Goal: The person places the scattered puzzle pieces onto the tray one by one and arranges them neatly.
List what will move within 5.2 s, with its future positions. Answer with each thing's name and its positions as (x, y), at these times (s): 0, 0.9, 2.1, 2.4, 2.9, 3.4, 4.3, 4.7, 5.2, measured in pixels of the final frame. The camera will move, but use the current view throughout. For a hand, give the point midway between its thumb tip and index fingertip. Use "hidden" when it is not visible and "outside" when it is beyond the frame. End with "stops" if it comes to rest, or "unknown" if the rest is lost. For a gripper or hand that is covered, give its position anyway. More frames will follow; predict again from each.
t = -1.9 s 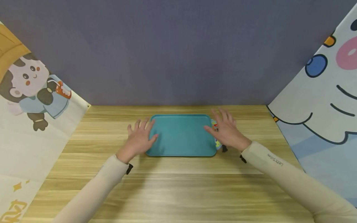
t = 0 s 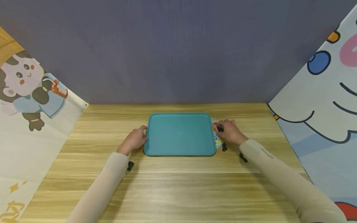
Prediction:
orange and pale blue puzzle piece: (218, 142) (218, 142) (218, 142) (218, 142) (218, 143) (217, 141) (218, 137) (218, 134) (201, 125)
right hand: (219, 130) (214, 125) (218, 131) (217, 130) (216, 136) (218, 144) (217, 140) (220, 137) (203, 128)

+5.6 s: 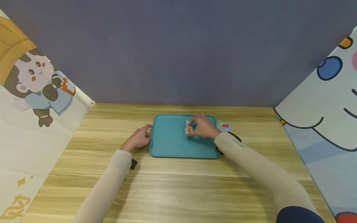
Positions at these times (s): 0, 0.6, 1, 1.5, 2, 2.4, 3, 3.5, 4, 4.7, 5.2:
orange and pale blue puzzle piece: (189, 128) (170, 128) (163, 128) (163, 123) (162, 124) stops
right hand: (189, 131) (170, 131) (163, 130) (162, 125) (167, 122) (177, 122) (195, 119) (207, 118) (217, 118) (221, 127) (223, 125)

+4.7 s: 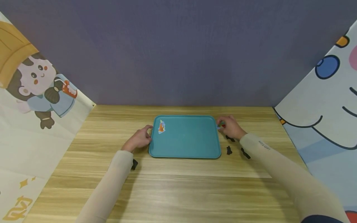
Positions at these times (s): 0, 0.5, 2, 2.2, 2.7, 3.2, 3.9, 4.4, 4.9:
small pale blue strip puzzle piece: (220, 128) (219, 124) (220, 124) (216, 122) (200, 124) (187, 127) (171, 127) stops
right hand: (220, 127) (222, 126) (221, 125) (218, 123) (202, 127) (188, 129) (172, 130) (171, 129) (178, 122)

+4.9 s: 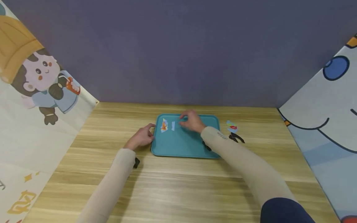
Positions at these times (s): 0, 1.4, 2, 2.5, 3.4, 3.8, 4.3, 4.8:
red and green puzzle piece: (232, 126) hidden (231, 123) (230, 122) (216, 117) (209, 117) (197, 121) (190, 123)
right hand: (181, 121) (224, 118) (231, 124) (232, 124) (219, 119) (211, 120) (199, 122) (191, 125)

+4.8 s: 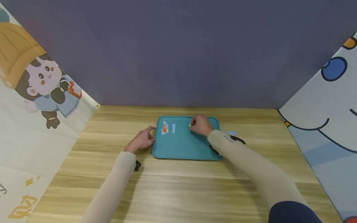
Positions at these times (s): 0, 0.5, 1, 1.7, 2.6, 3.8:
red and green puzzle piece: (191, 125) (185, 127) stops
right hand: (192, 127) (186, 128) (186, 130) (185, 127) (214, 119) (233, 132)

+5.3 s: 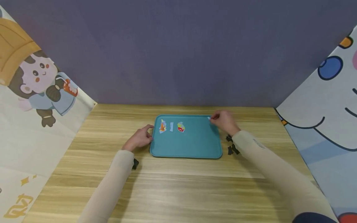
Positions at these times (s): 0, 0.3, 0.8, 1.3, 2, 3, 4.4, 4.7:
pale blue triangular puzzle piece: (210, 118) (201, 118) (191, 124) (191, 127) stops
right hand: (212, 120) (204, 121) (193, 126) (192, 126) (201, 123) (230, 129) (236, 136) (236, 133)

